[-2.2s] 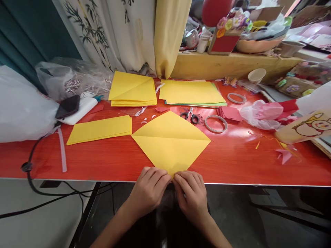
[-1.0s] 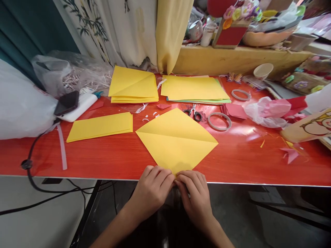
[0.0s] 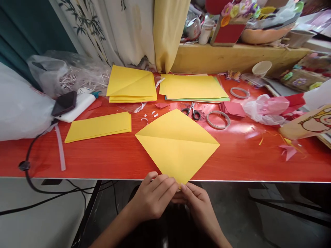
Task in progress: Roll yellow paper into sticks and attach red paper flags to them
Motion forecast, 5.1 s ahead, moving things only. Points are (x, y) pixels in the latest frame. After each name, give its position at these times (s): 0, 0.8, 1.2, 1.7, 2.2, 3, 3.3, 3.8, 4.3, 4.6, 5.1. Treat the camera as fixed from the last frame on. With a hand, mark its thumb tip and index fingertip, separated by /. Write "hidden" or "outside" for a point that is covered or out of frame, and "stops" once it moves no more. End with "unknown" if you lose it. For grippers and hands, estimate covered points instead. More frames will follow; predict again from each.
creased square yellow paper sheet: (177, 143) (178, 143) (174, 143) (172, 141) (171, 139) stops
left hand: (172, 192)/(178, 184) (170, 183)/(175, 183) (172, 184)/(175, 184) (172, 183)/(175, 179) (174, 180)/(178, 177) (174, 181)/(177, 183) (175, 179)/(177, 181) (174, 179)/(178, 179) (173, 179)/(175, 176) (170, 186)/(175, 177) (174, 178)/(175, 177)
right hand: (180, 184)/(171, 187) (179, 181)/(173, 190) (180, 181)/(174, 195) (180, 180)/(173, 189) (181, 177)/(175, 187) (180, 172)/(176, 189) (180, 172)/(176, 188) (180, 171)/(176, 187) (179, 172)/(177, 187) stops

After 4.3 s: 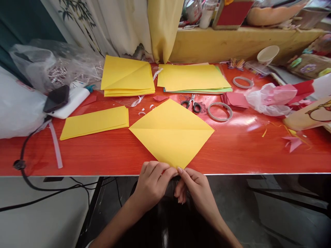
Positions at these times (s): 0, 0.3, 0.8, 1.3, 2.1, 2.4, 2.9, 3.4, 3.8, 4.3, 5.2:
creased square yellow paper sheet: (171, 132) (171, 132) (172, 132) (164, 133) (165, 132) (165, 132) (166, 132) stops
left hand: (173, 174)/(175, 171) (170, 181)/(174, 172) (174, 173)/(174, 172) (174, 175)/(174, 175) (173, 178)/(175, 171) (173, 174)/(175, 170) (173, 174)/(175, 170) (172, 170)/(173, 168) (170, 176)/(173, 171) (172, 176)/(174, 171) (173, 172)/(175, 169)
right hand: (178, 167)/(177, 181) (179, 167)/(179, 183) (178, 169)/(178, 181) (178, 168)/(178, 181) (178, 167)/(177, 182) (178, 167)/(176, 179) (178, 168)/(177, 180) (176, 173)/(171, 175) (177, 169)/(175, 179) (179, 168)/(176, 180) (179, 169)/(174, 176)

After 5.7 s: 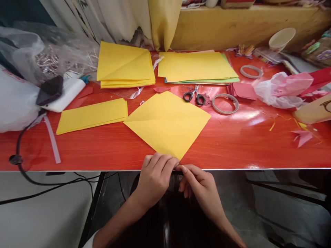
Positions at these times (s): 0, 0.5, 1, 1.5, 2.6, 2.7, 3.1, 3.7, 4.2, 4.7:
left hand: (174, 165)/(177, 161) (173, 160)/(174, 162) (172, 159)/(173, 160) (168, 166)/(174, 163) (165, 171)/(174, 161) (167, 172)/(174, 161) (174, 162)/(173, 163) (176, 171)/(178, 167) (171, 167)/(173, 165) (173, 170)/(174, 166)
right hand: (183, 168)/(175, 169) (186, 171)/(183, 165) (182, 169)/(178, 160) (180, 169)/(175, 162) (181, 170)/(176, 159) (181, 169)/(176, 159) (185, 170)/(180, 162) (183, 167)/(179, 166) stops

